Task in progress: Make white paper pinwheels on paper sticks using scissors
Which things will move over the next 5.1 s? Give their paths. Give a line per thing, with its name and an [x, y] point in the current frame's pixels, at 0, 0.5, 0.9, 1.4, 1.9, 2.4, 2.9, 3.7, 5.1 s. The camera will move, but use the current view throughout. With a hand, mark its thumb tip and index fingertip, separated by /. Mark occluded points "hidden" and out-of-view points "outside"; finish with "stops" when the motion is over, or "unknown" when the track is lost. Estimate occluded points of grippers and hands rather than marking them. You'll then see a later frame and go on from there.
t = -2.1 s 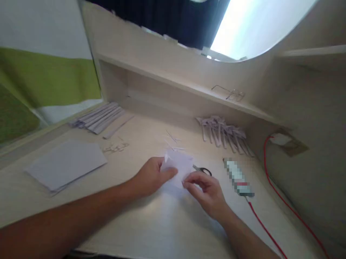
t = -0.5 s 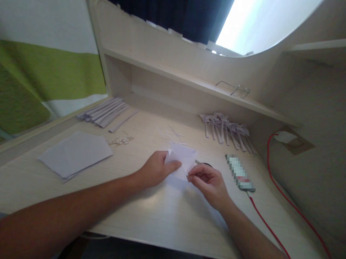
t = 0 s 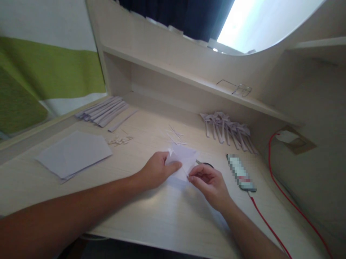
creased white paper square: [181, 163] [182, 162] [181, 161] [181, 162] [181, 162] [181, 161] [181, 160] [180, 163] [172, 148]
black-handled scissors: [204, 163] [204, 163] [204, 163] [204, 163] [204, 163] [204, 163] [204, 163] [204, 163] [210, 167]
left hand: [182, 164]/[178, 169] [183, 164]/[178, 169] [182, 164]/[177, 169] [182, 163]/[178, 168] [182, 163]/[178, 168] [182, 163]/[180, 167] [184, 163]/[179, 168] [182, 164]/[180, 165] [176, 146]/[171, 153]
right hand: [189, 178]/[190, 177] [189, 177]/[191, 176] [189, 177]/[190, 176] [189, 177]/[190, 178] [189, 176]/[189, 176] [190, 174]/[194, 173] [190, 175]/[193, 173] [192, 174]/[196, 175] [204, 175]/[210, 174]

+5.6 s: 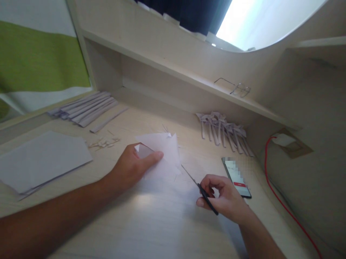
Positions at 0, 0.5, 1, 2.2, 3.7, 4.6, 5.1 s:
creased white paper square: [160, 154] [161, 154] [161, 155] [161, 154] [169, 167] [158, 147] [158, 147]
black-handled scissors: [200, 188] [199, 191] [198, 190] [198, 191] [204, 164] [194, 182] [194, 181]
left hand: [165, 153]/[162, 155] [165, 154]/[163, 155] [165, 154]/[162, 156] [165, 153]/[162, 156] [176, 171]/[174, 171] [162, 147]/[164, 141] [163, 148]/[165, 143]
right hand: [194, 203]/[205, 197] [193, 207]/[205, 201] [193, 207]/[204, 201] [193, 206]/[206, 203] [186, 173]/[194, 170] [186, 197]/[197, 193] [185, 195]/[198, 195]

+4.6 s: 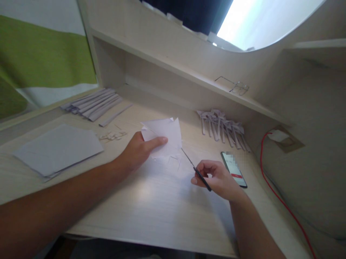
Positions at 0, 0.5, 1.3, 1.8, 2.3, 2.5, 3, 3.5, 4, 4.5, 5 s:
creased white paper square: [164, 138] [164, 138] [164, 137] [174, 176] [179, 156] [182, 151] [172, 150] [162, 134] stops
black-handled scissors: [196, 170] [196, 170] [196, 170] [207, 159] [212, 156] [212, 155] [200, 159] [191, 167] stops
left hand: [168, 138]/[169, 134] [169, 139]/[170, 135] [168, 138]/[168, 132] [175, 179]/[176, 183] [175, 145]/[175, 147] [183, 161]/[185, 157] [178, 150]/[175, 152] [166, 134]/[165, 133] [167, 135]/[166, 134] stops
right hand: [189, 182]/[199, 180] [188, 181]/[199, 181] [189, 182]/[200, 182] [192, 170]/[197, 165] [194, 160]/[201, 160] [196, 157]/[201, 158] [184, 166]/[191, 166] [182, 177]/[188, 177] [182, 178]/[190, 180] [182, 176]/[191, 181] [182, 178]/[193, 182]

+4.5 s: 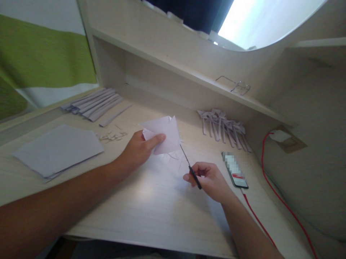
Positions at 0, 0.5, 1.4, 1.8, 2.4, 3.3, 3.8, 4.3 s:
creased white paper square: [163, 135] [162, 135] [179, 155] [175, 155] [163, 136] [162, 135] [166, 145] [170, 151]
black-handled scissors: [191, 168] [190, 170] [216, 159] [205, 162] [189, 171] [190, 169] [204, 156] [212, 154]
left hand: [167, 134]/[166, 135] [167, 134]/[165, 137] [178, 155]/[177, 148] [179, 156]/[178, 158] [167, 135]/[167, 136] [165, 135]/[164, 138] [170, 144]/[167, 146] [174, 152]/[170, 155]
right hand: [182, 177]/[191, 181] [182, 179]/[193, 183] [190, 163]/[194, 164] [184, 167]/[187, 168] [179, 184]/[181, 185] [179, 184]/[189, 192] [195, 165]/[200, 173] [197, 160]/[199, 166]

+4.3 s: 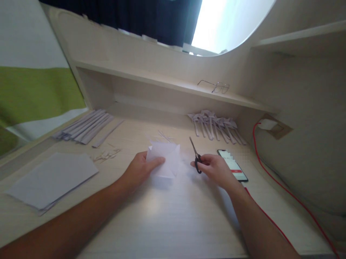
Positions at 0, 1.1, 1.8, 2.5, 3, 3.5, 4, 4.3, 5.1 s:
creased white paper square: [163, 159] [165, 165] [165, 164] [170, 168] [171, 172] [168, 175] [170, 173] [169, 175] [168, 177]
left hand: [166, 160]/[164, 163] [168, 163]/[164, 169] [165, 163]/[164, 167] [172, 168]/[169, 172] [174, 166]/[172, 172] [173, 168]/[172, 173] [173, 167]/[172, 171] [172, 169]/[170, 173] [171, 172]/[169, 174]
right hand: [192, 163]/[196, 169] [204, 162]/[203, 162] [206, 163]/[204, 162] [198, 154]/[197, 151] [186, 166]/[187, 163] [180, 174]/[181, 167] [186, 172]/[185, 167] [188, 176]/[183, 175] [190, 179]/[186, 183]

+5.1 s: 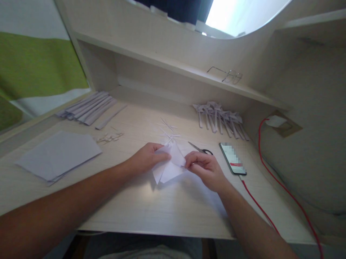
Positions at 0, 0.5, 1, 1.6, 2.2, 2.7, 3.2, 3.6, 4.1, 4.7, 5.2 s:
creased white paper square: [169, 163] [170, 165] [175, 179] [180, 168] [178, 170] [184, 160] [183, 163] [180, 169] [177, 161] [153, 161] [108, 170]
left hand: [172, 158]/[170, 161] [174, 161]/[171, 164] [177, 174]/[172, 180] [175, 159]/[171, 154] [175, 151]/[173, 145] [172, 156]/[171, 150] [171, 151]/[169, 148] [172, 158]/[173, 149] [171, 158]/[171, 159] [154, 157]/[155, 159] [110, 163]/[112, 165]
right hand: [190, 166]/[187, 170] [188, 161]/[187, 158] [184, 163]/[178, 161] [191, 156]/[190, 150] [177, 166]/[178, 167] [185, 155]/[184, 155] [179, 162]/[178, 157] [177, 167]/[178, 166] [184, 156]/[186, 152] [178, 150]/[178, 151] [117, 129]/[120, 129]

